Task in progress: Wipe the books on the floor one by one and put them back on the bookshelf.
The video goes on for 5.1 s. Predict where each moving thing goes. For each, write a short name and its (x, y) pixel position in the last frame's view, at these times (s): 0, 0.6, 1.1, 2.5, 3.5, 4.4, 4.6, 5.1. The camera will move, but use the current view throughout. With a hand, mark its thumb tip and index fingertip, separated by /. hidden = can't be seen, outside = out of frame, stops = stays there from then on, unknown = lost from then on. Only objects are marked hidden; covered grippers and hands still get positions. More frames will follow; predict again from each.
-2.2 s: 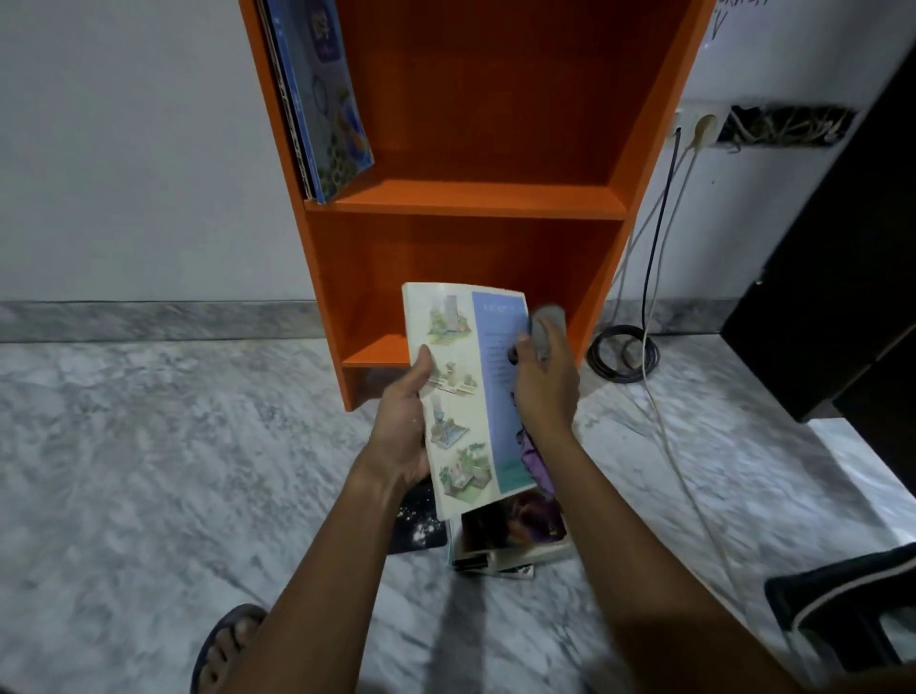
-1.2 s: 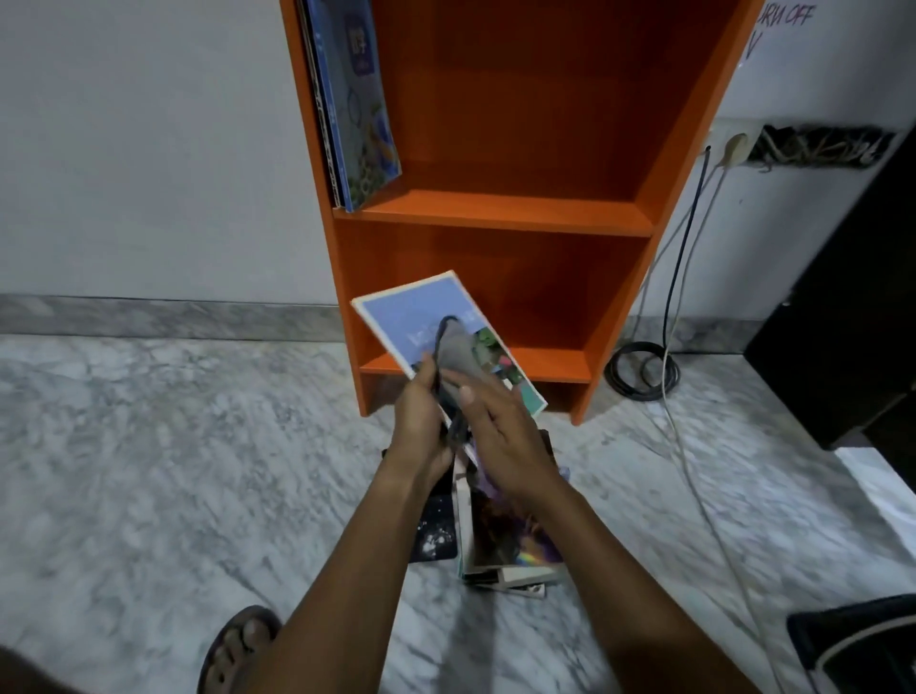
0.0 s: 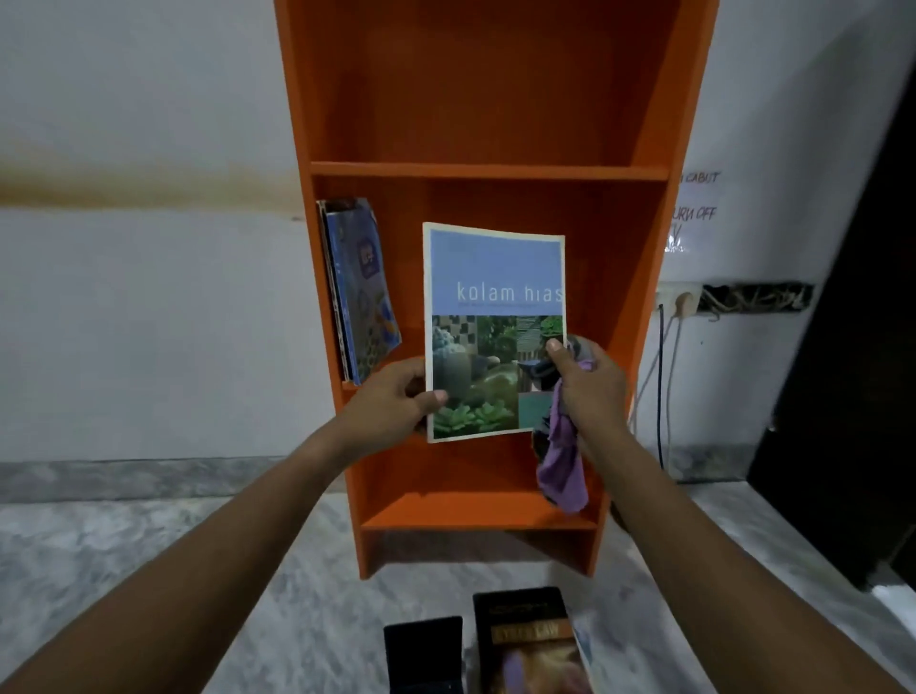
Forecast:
purple and grey cloth: (561, 446) (437, 373) (422, 388) (465, 448) outside (597, 678) (600, 655) (488, 619)
light blue 'kolam hias' book: (495, 332) (411, 251) (368, 291) (375, 318) stops
dark 'Cyber Law' book: (530, 651) (530, 651) (530, 651) (530, 651) (536, 663) outside (567, 683) (491, 577)
left hand: (447, 388)/(461, 375) (379, 319)/(378, 323) (371, 352)/(371, 359) (428, 426)/(417, 405) outside outside/(554, 631) outside/(557, 626) (475, 646)/(491, 578)
right hand: (554, 342)/(553, 342) (414, 309)/(430, 291) (377, 333)/(378, 324) (475, 413)/(473, 399) outside (594, 620)/(586, 617) (614, 597)/(613, 596) (487, 628)/(472, 609)

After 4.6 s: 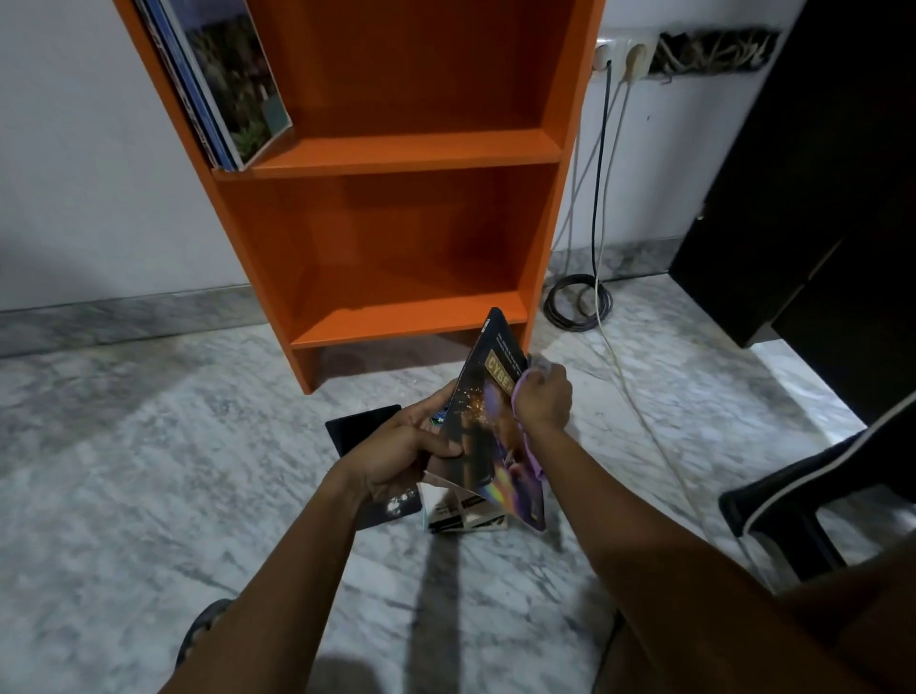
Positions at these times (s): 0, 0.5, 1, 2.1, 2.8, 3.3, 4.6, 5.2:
purple and grey cloth: (525, 415) (417, 395) (488, 408) (486, 420) (411, 323) (470, 303) (309, 170) (309, 170)
dark 'Cyber Law' book: (487, 425) (411, 352) (425, 317) (383, 341) (296, 243) (345, 157) outside outside
left hand: (457, 456)/(483, 390) (406, 418)/(419, 362) (391, 373)/(389, 316) (340, 296)/(400, 298) (371, 264)/(348, 272) (321, 164)/(364, 171) (237, 91)/(220, 105) (225, 91)/(206, 112)
right hand: (539, 368)/(539, 369) (416, 402)/(402, 390) (462, 340)/(455, 342) (462, 331)/(456, 325) (405, 349)/(396, 341) (440, 198)/(425, 201) (258, 92)/(282, 119) (281, 96)/(298, 83)

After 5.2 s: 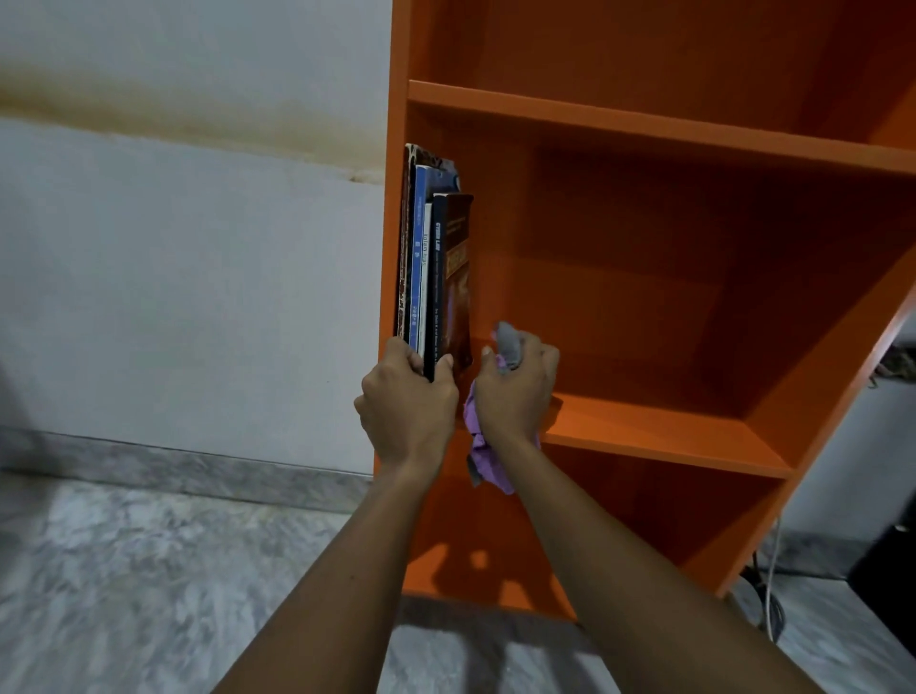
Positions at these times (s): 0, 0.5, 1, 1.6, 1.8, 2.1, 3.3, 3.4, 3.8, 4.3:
purple and grey cloth: (487, 422) (495, 426) outside outside outside outside outside outside outside outside
dark 'Cyber Law' book: (449, 286) (461, 299) (491, 339) stops
left hand: (445, 352)/(420, 367) (459, 394)/(434, 408) outside outside outside outside outside outside outside (593, 688)/(595, 683)
right hand: (484, 350)/(502, 340) (492, 385)/(497, 369) outside outside outside outside outside outside outside outside

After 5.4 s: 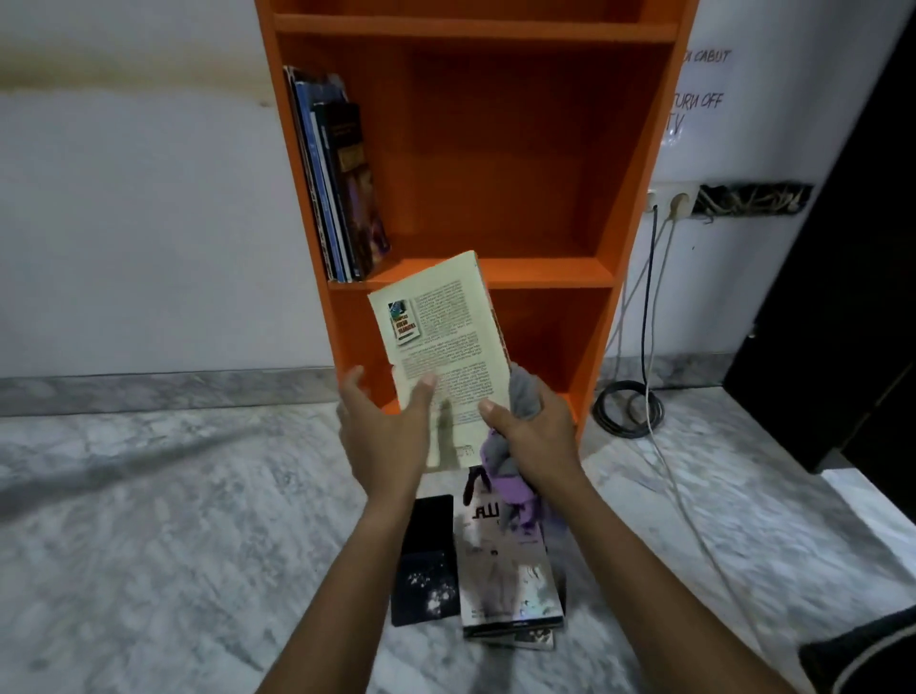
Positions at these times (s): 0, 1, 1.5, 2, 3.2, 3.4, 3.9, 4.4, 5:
purple and grey cloth: (512, 451) (511, 290) (501, 257) (410, 281) (429, 273) (465, 280) (546, 555) (536, 582) (511, 489)
cream 'Kompilasi Hukum Telematika' book: (444, 358) (419, 191) (406, 144) (363, 167) (364, 174) (372, 197) stops
white 'Allah' book: (504, 561) (504, 561) (504, 561) (504, 561) (504, 561) (504, 561) (504, 561) (493, 536) (554, 514)
left hand: (429, 365)/(367, 363) (413, 183)/(423, 223) (415, 223)/(399, 194) (373, 232)/(358, 220) (379, 255)/(357, 241) (411, 297)/(396, 278) (480, 582)/(469, 589) (488, 599)/(475, 613) (519, 568)/(523, 524)
right hand: (483, 403)/(490, 379) (469, 230)/(469, 229) (497, 196)/(520, 202) (386, 245)/(391, 228) (417, 230)/(429, 207) (461, 228)/(470, 220) (541, 506)/(561, 519) (533, 568)/(547, 535) (506, 512)/(494, 481)

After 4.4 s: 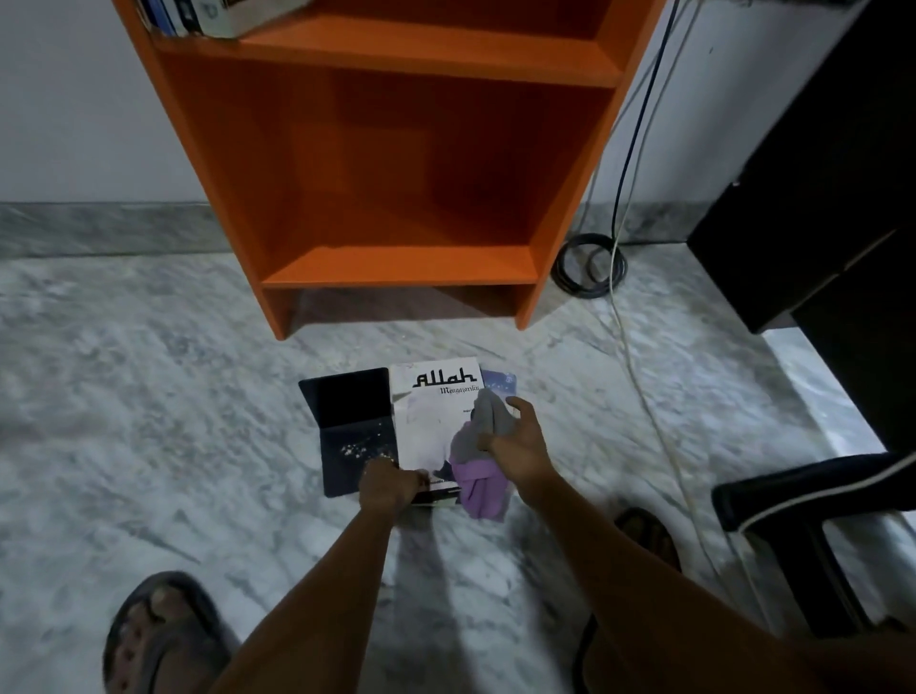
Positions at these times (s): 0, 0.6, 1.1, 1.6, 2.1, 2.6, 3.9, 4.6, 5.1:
purple and grey cloth: (482, 455) (460, 368) (580, 379) (448, 356) (565, 377) (396, 360) (479, 299) outside outside
white 'Allah' book: (437, 422) (514, 410) (545, 448) (473, 329) (447, 275) (302, 275) (357, 188) outside outside
left hand: (430, 472)/(417, 484) (467, 458)/(473, 408) (484, 475)/(498, 377) (424, 405)/(434, 338) (386, 369)/(388, 299) (319, 216)/(363, 244) (368, 207)/(311, 196) outside outside
right hand: (480, 443)/(496, 408) (454, 397)/(440, 359) (610, 298)/(611, 286) (443, 402)/(427, 355) (491, 303)/(485, 290) (394, 404)/(379, 337) (427, 288)/(449, 313) outside outside

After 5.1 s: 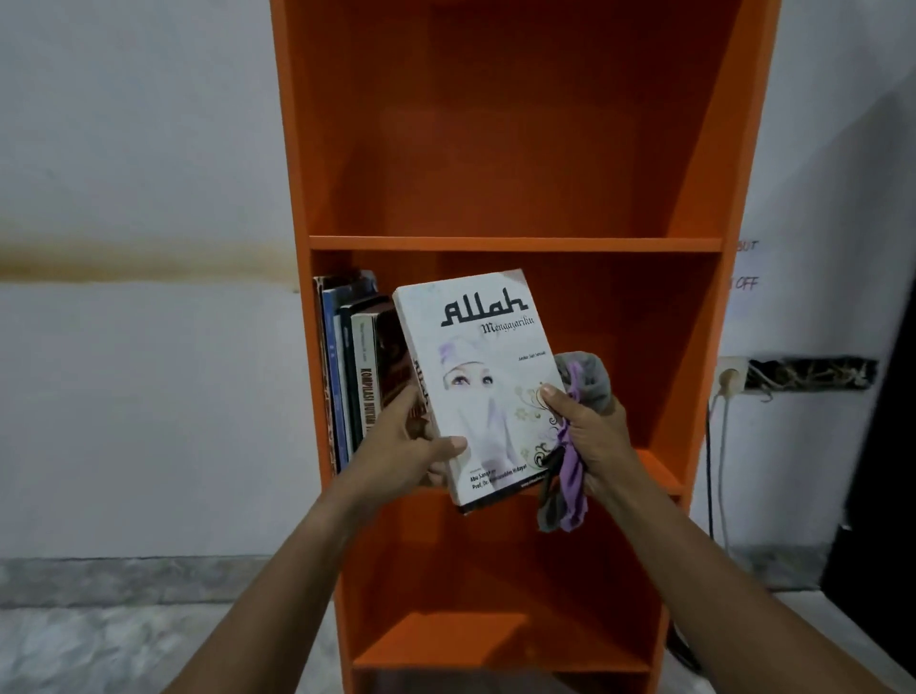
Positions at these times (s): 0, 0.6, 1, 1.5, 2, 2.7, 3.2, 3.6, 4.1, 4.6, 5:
purple and grey cloth: (572, 436) (480, 460) (449, 470) (448, 472) (456, 463) (464, 487) (451, 485) (466, 477) (587, 629) outside outside
white 'Allah' book: (484, 386) (418, 355) (402, 372) (398, 373) (400, 376) (418, 379) (404, 378) (407, 384) (410, 392) hidden hidden
left hand: (460, 443)/(449, 395) (414, 423)/(402, 411) (415, 430)/(390, 425) (409, 431)/(394, 425) (408, 429)/(385, 433) (411, 434)/(402, 447) (416, 434)/(412, 468) (416, 451)/(406, 469) (526, 630)/(511, 580) outside outside
right hand: (536, 392)/(541, 384) (451, 421)/(459, 405) (419, 430)/(425, 416) (414, 425)/(413, 410) (463, 405)/(461, 412) (444, 434)/(442, 426) (423, 435)/(427, 449) (465, 423)/(467, 435) (588, 552)/(593, 566) outside outside

